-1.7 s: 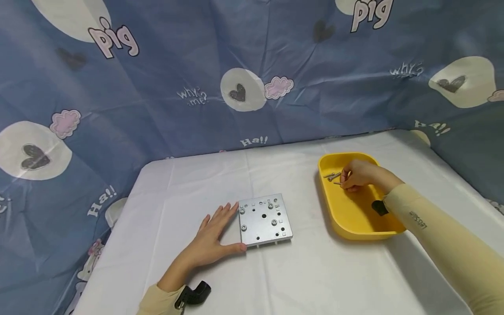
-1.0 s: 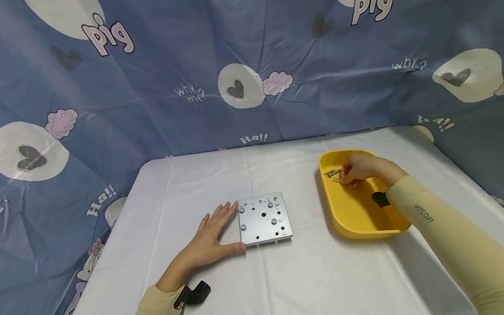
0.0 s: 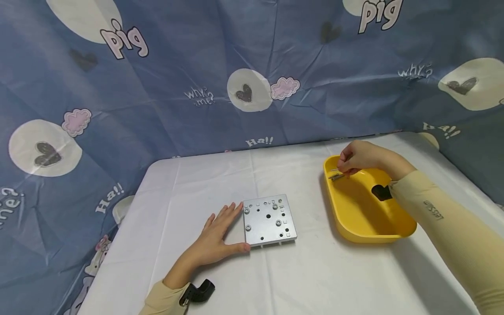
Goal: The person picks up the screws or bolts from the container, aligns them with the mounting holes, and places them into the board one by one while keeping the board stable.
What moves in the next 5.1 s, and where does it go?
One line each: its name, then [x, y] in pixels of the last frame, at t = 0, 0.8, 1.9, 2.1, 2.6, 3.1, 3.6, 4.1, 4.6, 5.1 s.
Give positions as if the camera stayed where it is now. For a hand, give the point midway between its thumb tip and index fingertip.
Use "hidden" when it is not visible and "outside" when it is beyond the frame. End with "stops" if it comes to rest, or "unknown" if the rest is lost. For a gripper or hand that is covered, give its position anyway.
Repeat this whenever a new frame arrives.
silver screw: [335, 169] [320, 169] [289, 183] [284, 185] [274, 189] [267, 195] [264, 198] stops
right hand: [335, 171] [316, 166] [286, 178] [281, 180] [270, 184] [263, 189] [259, 192] [261, 193] [258, 196] [257, 196]

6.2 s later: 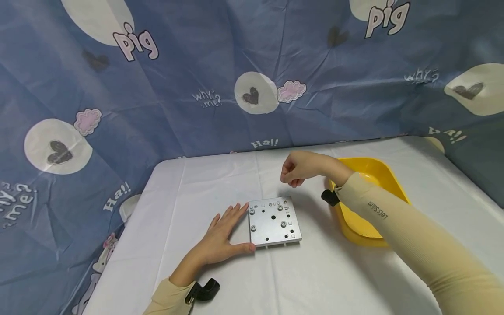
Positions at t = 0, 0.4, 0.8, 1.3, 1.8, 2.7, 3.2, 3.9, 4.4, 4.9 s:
right hand: [279, 183] [303, 175] [328, 169] [347, 173] [352, 178] [354, 182] stops

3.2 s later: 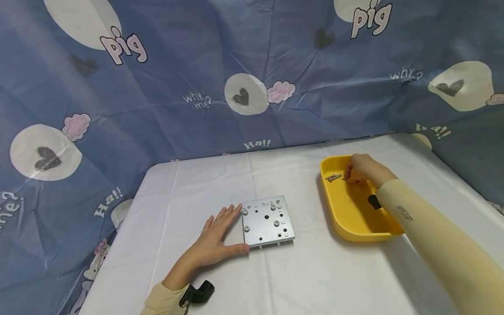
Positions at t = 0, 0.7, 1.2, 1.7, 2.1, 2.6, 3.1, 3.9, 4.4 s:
short silver screw: [344, 179] [344, 179] [344, 179] [343, 179] [343, 178] [342, 179] [338, 174] [328, 162] [310, 168]
right hand: [342, 182] [342, 182] [342, 182] [343, 181] [343, 183] [341, 182] [339, 176] [323, 163] [306, 167]

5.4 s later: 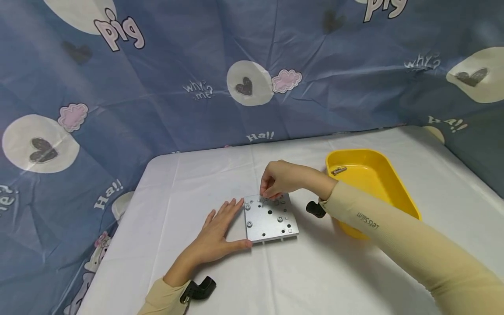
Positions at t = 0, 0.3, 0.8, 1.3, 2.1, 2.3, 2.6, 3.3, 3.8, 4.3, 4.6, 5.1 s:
right hand: [259, 198] [254, 201] [254, 200] [253, 201] [253, 202] [254, 202] [253, 203] [258, 197] [285, 174] [312, 167] [322, 165] [331, 168]

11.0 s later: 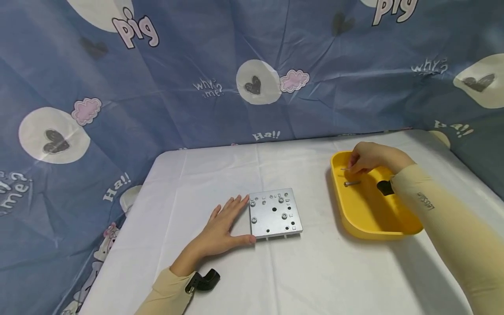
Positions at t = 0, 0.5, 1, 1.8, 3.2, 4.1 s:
thin silver screw: [345, 169] [346, 162] [332, 167] [302, 194] [289, 204] [289, 205]
right hand: [346, 172] [345, 162] [329, 165] [297, 193] [284, 200] [284, 201]

